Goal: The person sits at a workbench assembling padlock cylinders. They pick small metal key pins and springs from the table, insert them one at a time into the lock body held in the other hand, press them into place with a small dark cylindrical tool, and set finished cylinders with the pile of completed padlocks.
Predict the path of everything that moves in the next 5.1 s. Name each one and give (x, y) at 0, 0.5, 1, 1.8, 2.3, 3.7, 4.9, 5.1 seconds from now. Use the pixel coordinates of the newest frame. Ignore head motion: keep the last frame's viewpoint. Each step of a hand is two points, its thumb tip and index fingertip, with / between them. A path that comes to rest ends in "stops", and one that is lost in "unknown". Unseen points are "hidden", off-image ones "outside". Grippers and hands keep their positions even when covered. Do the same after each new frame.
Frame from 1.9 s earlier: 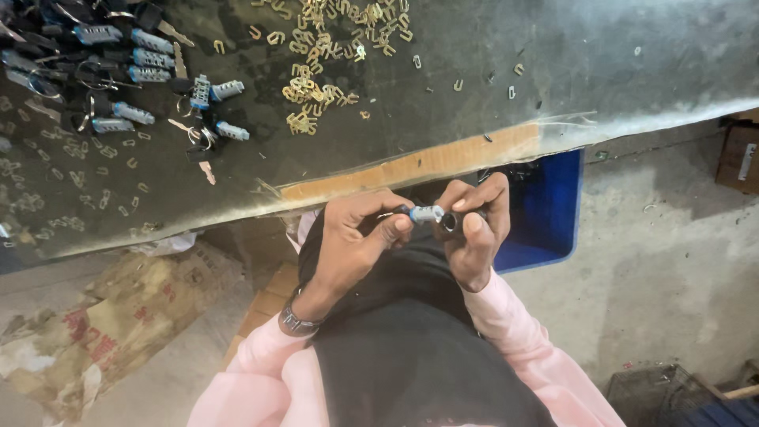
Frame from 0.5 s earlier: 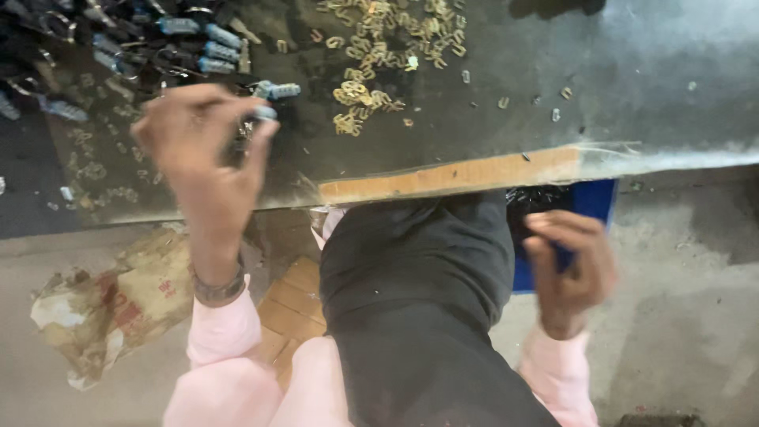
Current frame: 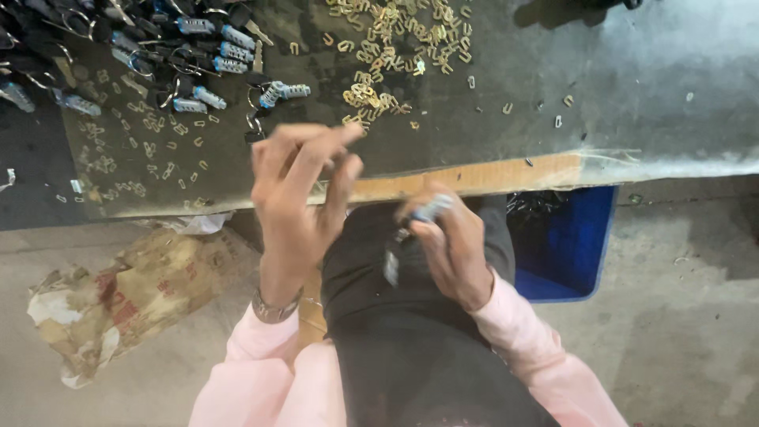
silver lock cylinder with keys: (427, 211) (493, 219) (458, 218) (494, 219) (467, 215) (425, 197) hidden hidden
left hand: (360, 166)/(354, 135) (375, 183)/(368, 155) (388, 216)/(383, 211) (430, 202)/(434, 192) (448, 217)/(443, 205) (405, 210)/(431, 189) (447, 253)/(458, 243) (460, 248)/(472, 244)
right hand: (407, 217)/(402, 205) (490, 225)/(468, 213) (455, 228)/(446, 206) (485, 224)/(482, 218) (477, 225)/(475, 214) (638, 41)/(659, 34) (482, 220)/(482, 241) (495, 224)/(492, 243)

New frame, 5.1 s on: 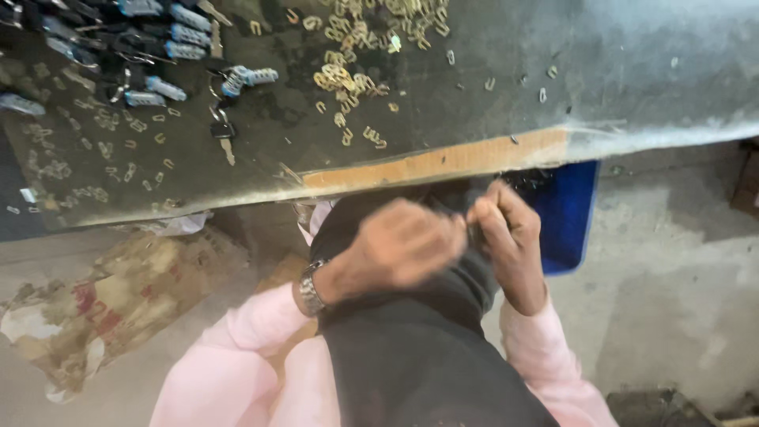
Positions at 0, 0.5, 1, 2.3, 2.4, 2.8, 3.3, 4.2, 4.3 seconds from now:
silver lock cylinder with keys: (260, 76) (257, 75) (454, 203) (455, 211) (454, 208) (449, 203) (450, 204) (398, 191) (403, 172)
left hand: (447, 233)/(459, 228) (238, 99)/(217, 79) (398, 187)/(378, 143) (428, 209)/(430, 195) (430, 208)/(434, 195) (426, 201)/(430, 189) (440, 205)/(441, 191) (403, 200)/(418, 174) (390, 191)/(417, 162)
right hand: (481, 205)/(479, 225) (557, 204)/(563, 189) (448, 198)/(424, 195) (469, 222)/(455, 202) (468, 223)/(454, 200) (465, 214)/(453, 197) (462, 213)/(457, 202) unknown

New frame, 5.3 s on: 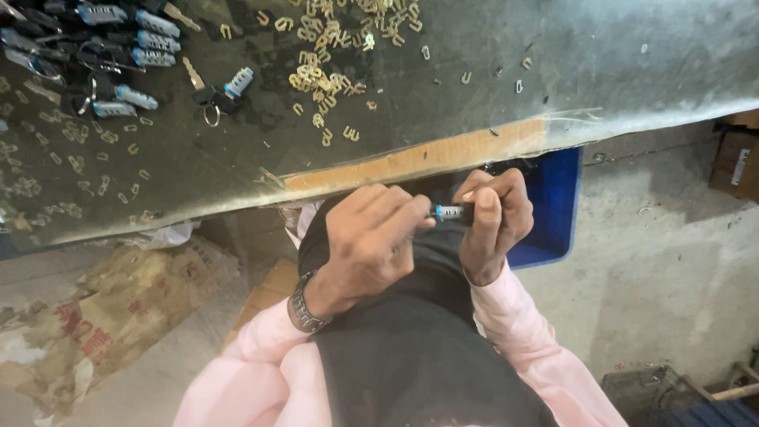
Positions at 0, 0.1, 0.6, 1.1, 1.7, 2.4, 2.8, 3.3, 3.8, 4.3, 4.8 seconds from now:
silver lock cylinder with keys: (235, 85) (235, 85) (235, 85) (250, 93) hidden hidden hidden hidden hidden hidden hidden
silver lock cylinder with keys: (134, 97) (134, 97) (134, 97) (134, 97) (134, 97) (134, 97) (134, 97) (134, 97) (229, 162) (407, 201) (414, 202)
silver lock cylinder with keys: (111, 109) (111, 109) (111, 109) (111, 109) (111, 109) (111, 109) (111, 109) (96, 103) (143, 126) stops
left hand: (421, 218)/(424, 208) (420, 226)/(427, 213) (438, 237)/(442, 213) (257, 110)/(238, 96) (302, 165)/(292, 148) (265, 177)/(256, 163) (266, 157)/(259, 138) (126, 118)/(134, 91) (264, 176)/(243, 167) (325, 197)/(303, 159) (374, 205)/(371, 189)
right hand: (484, 192)/(475, 199) (472, 191)/(461, 201) (476, 194)/(472, 212) (492, 197)/(500, 180) (359, 185)/(376, 150) (360, 215)/(351, 190) (366, 247)/(361, 225) (354, 264)/(344, 242) (351, 241)/(350, 191) (419, 200)/(380, 204) (419, 217)/(417, 190)

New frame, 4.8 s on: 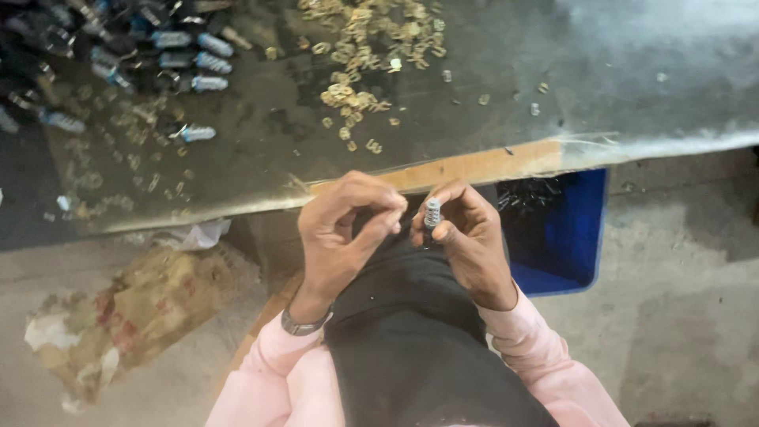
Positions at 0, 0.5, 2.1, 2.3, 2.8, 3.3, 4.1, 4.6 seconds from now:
silver lock cylinder with keys: (432, 215) (440, 216) (413, 202) (420, 216) (426, 200) (439, 224) (449, 230) hidden
black cylindrical lock housing: hidden hidden hidden (644, 129) (523, 222) (486, 230) (469, 226) hidden
left hand: (393, 215)/(391, 199) (426, 212)/(426, 203) (396, 203)/(422, 189) (402, 208)/(417, 208) (404, 212)/(413, 208) (427, 229)/(434, 230) (450, 240)/(453, 229) (214, 109)/(211, 91)
right hand: (436, 229)/(436, 204) (439, 230)/(447, 212) (673, 23)/outside (636, 145)/(717, 82) (550, 236)/(532, 195) (511, 213)/(511, 207) (475, 206)/(481, 218) (569, 210)/(589, 200)

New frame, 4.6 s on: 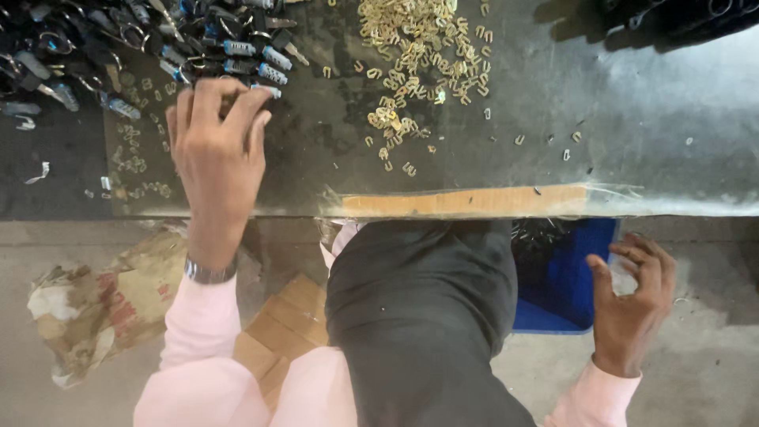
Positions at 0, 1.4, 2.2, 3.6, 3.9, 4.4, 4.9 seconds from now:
silver lock cylinder with keys: (264, 91) (476, 229) (472, 233) (442, 214) (452, 241) (465, 244) (484, 262)
black cylindrical lock housing: hidden hidden hidden hidden (623, 213) (519, 255) (495, 266)
left hand: (267, 118)/(268, 102) (407, 233)/(405, 225) (459, 228)/(462, 218) (424, 226)/(451, 202) (434, 229)/(450, 224) (446, 241)/(452, 243) (455, 269)/(467, 253)
right hand: (585, 254)/(605, 248) (470, 238)/(464, 213) (477, 248)/(475, 234) unknown

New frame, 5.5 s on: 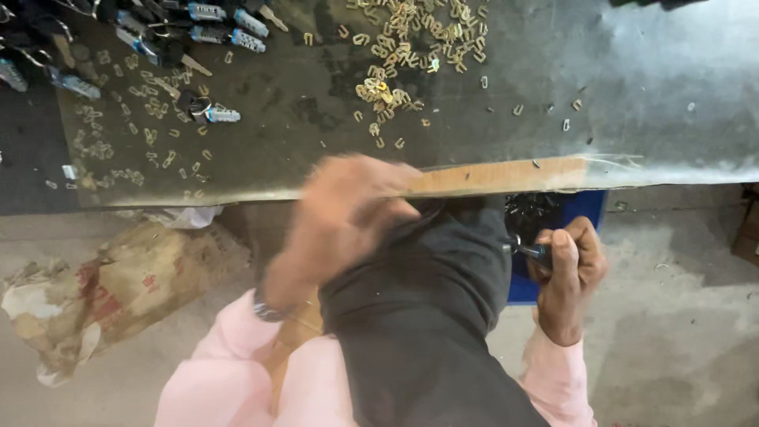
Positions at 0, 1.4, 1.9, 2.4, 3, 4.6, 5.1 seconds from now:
silver lock cylinder with keys: (219, 114) (219, 114) (453, 188) (513, 230) (482, 235) (477, 246) (404, 205)
left hand: (410, 207)/(405, 178) (228, 134)/(219, 113) (411, 197)/(400, 156) (399, 206)/(395, 189) (433, 211)/(433, 194) (478, 248)/(482, 224) (426, 212)/(422, 193)
right hand: (558, 230)/(554, 251) (584, 235)/(620, 223) (437, 197)/(420, 183) (508, 243)/(486, 194) (456, 240)/(473, 208) (469, 265)/(486, 245) unknown

